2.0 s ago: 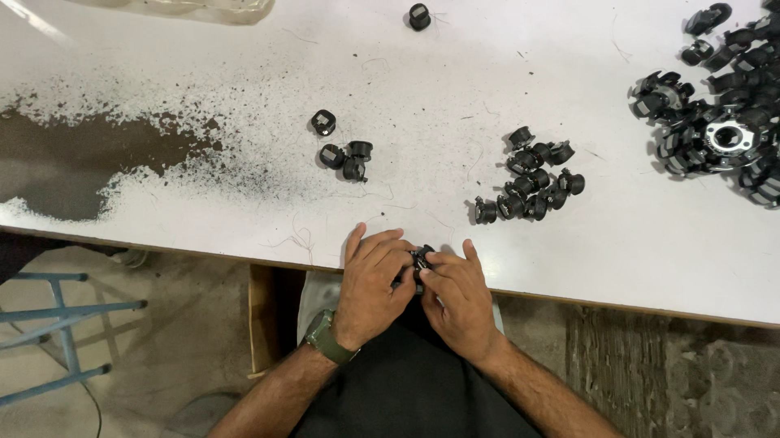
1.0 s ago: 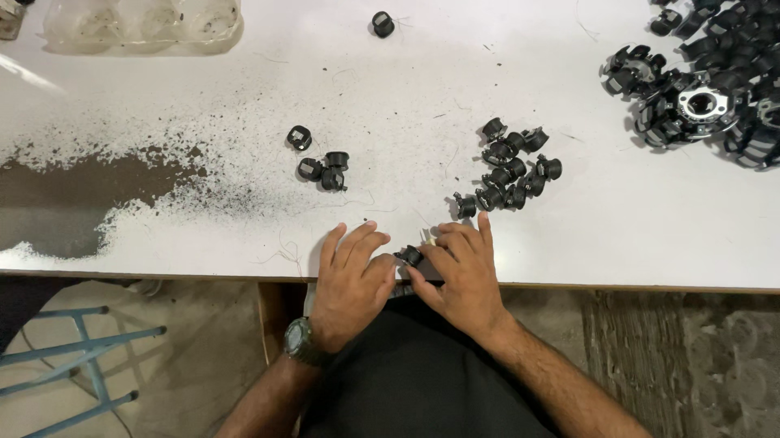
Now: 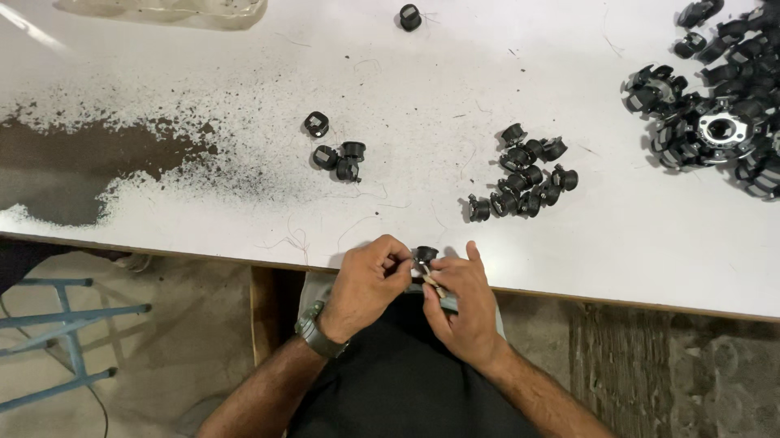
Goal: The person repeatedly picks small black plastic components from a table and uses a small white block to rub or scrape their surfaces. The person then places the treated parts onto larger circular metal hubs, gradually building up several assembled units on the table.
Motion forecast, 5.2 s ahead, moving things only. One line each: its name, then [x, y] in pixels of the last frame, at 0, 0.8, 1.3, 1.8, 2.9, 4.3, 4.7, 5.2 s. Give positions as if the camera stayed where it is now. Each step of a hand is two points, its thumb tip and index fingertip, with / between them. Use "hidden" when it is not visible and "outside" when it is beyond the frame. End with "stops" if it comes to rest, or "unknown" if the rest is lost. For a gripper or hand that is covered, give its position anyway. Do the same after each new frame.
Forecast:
black plastic bobbin: [425, 255] [465, 213] [461, 203] stops
black plastic bobbin: [347, 170] [345, 167] [398, 247] [418, 249] [420, 259] [419, 259] stops
small white scraping tool: [433, 283] [439, 252] [443, 233] [458, 242] [438, 287] hidden [445, 236] [440, 241]
left hand: [410, 262]/[405, 259] [365, 176]/[337, 166] [397, 257]/[403, 232] [410, 261]/[418, 238] [410, 277]/[407, 265] [407, 273]/[410, 267] [402, 270]/[405, 231] [390, 260]/[391, 252]
right hand: [429, 289]/[437, 278] [468, 227]/[469, 217] [430, 268]/[432, 242] [441, 272]/[443, 257] [428, 285]/[433, 273] [426, 282]/[423, 278] [430, 275]/[437, 250] [423, 276]/[428, 253]

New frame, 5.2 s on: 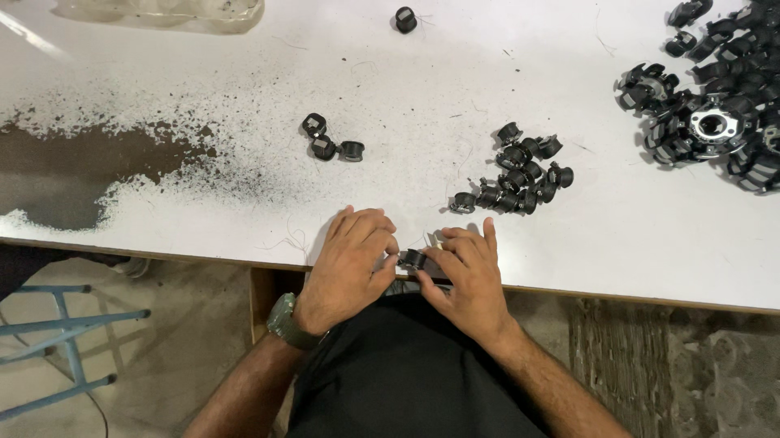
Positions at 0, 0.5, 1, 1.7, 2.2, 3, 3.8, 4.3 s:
black plastic bobbin: [413, 259] [416, 258] [418, 260] [431, 261] [461, 224] [482, 202] stops
black plastic bobbin: [351, 151] [351, 151] [351, 151] [351, 151] [351, 151] [413, 235] [414, 248] [414, 247]
small white scraping tool: [439, 240] [440, 241] [440, 244] [440, 290] [440, 263] [440, 221] [436, 258] [434, 282]
left hand: [390, 260]/[391, 251] [396, 266]/[395, 259] [405, 263]/[403, 253] [416, 271]/[409, 271] [375, 207]/[370, 177] [400, 268]/[403, 250] [400, 267]/[400, 257] [402, 269]/[399, 265]
right hand: [423, 275]/[427, 253] [422, 275]/[429, 253] [424, 278]/[431, 255] [433, 290]/[434, 278] [458, 247]/[458, 236] [418, 252]/[429, 230] [430, 275]/[430, 265] [420, 274]/[422, 265]

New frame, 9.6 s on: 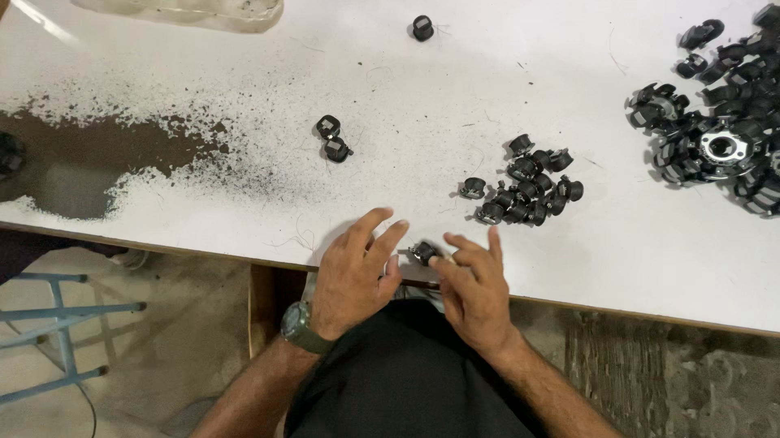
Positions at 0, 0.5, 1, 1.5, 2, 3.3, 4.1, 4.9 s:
black plastic bobbin: [424, 253] [424, 259] [419, 261] [421, 262] [424, 259] [479, 218] stops
black plastic bobbin: [336, 150] [336, 150] [336, 150] [336, 150] [336, 150] [374, 215] [426, 258] [420, 257]
left hand: [395, 259]/[402, 225] [404, 263]/[409, 254] [398, 264]/[400, 250] [405, 273]/[410, 259] [403, 266]/[397, 267] [376, 218]/[382, 201] [410, 273]/[418, 260] [404, 275]/[402, 261]
right hand: [442, 273]/[431, 259] [419, 274]/[428, 249] [413, 279]/[422, 251] [412, 281]/[423, 253] [426, 276]/[431, 254] [473, 260]/[465, 246] [422, 275]/[434, 251] [419, 272]/[435, 255]

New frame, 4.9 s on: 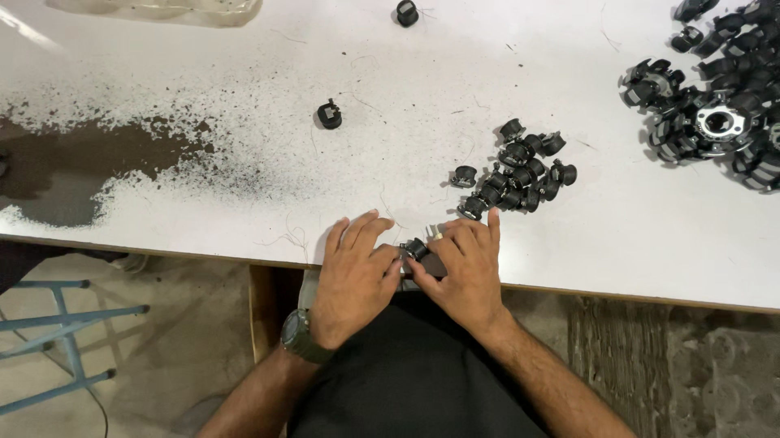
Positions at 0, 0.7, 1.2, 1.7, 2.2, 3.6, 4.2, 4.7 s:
small white scraping tool: [436, 232] [435, 258] [435, 277] [433, 276] hidden [425, 230] hidden hidden
left hand: [400, 268]/[397, 253] [415, 279]/[401, 255] [405, 264]/[405, 257] stops
right hand: [415, 263]/[431, 245] [438, 270]/[440, 257] [425, 274]/[426, 261] [424, 272]/[425, 261] [424, 273]/[420, 267] [412, 272]/[418, 244] [427, 275]/[426, 262] [423, 276]/[423, 265]

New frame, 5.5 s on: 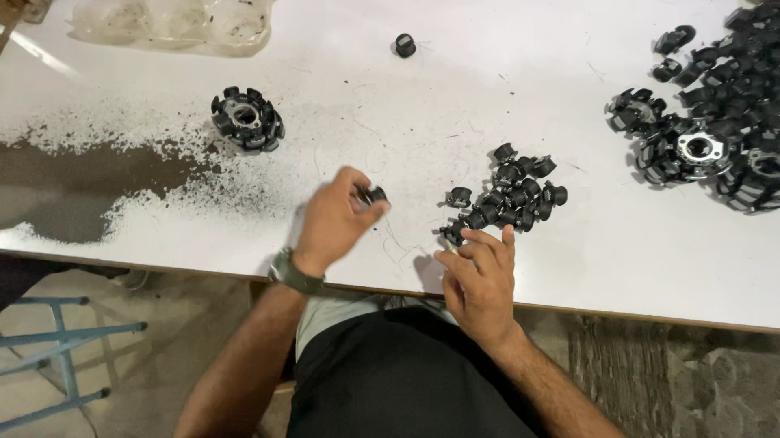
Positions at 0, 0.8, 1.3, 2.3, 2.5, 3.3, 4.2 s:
black plastic bobbin: [374, 197] [400, 265] [408, 269] stops
small white scraping tool: hidden [423, 246] [431, 254] [429, 298] [428, 297] hidden [433, 255]
left hand: [388, 207]/[368, 188] [396, 275]/[395, 257] [388, 293]/[380, 283] [403, 285]/[400, 281] [402, 281]/[401, 274] [400, 283]/[398, 276] [394, 279]/[390, 273]
right hand: [448, 264]/[439, 250] [407, 282]/[417, 255] [409, 283]/[428, 265] [418, 295]/[419, 284] [419, 296]/[420, 285] [420, 292]/[413, 285] [414, 286]/[425, 264]

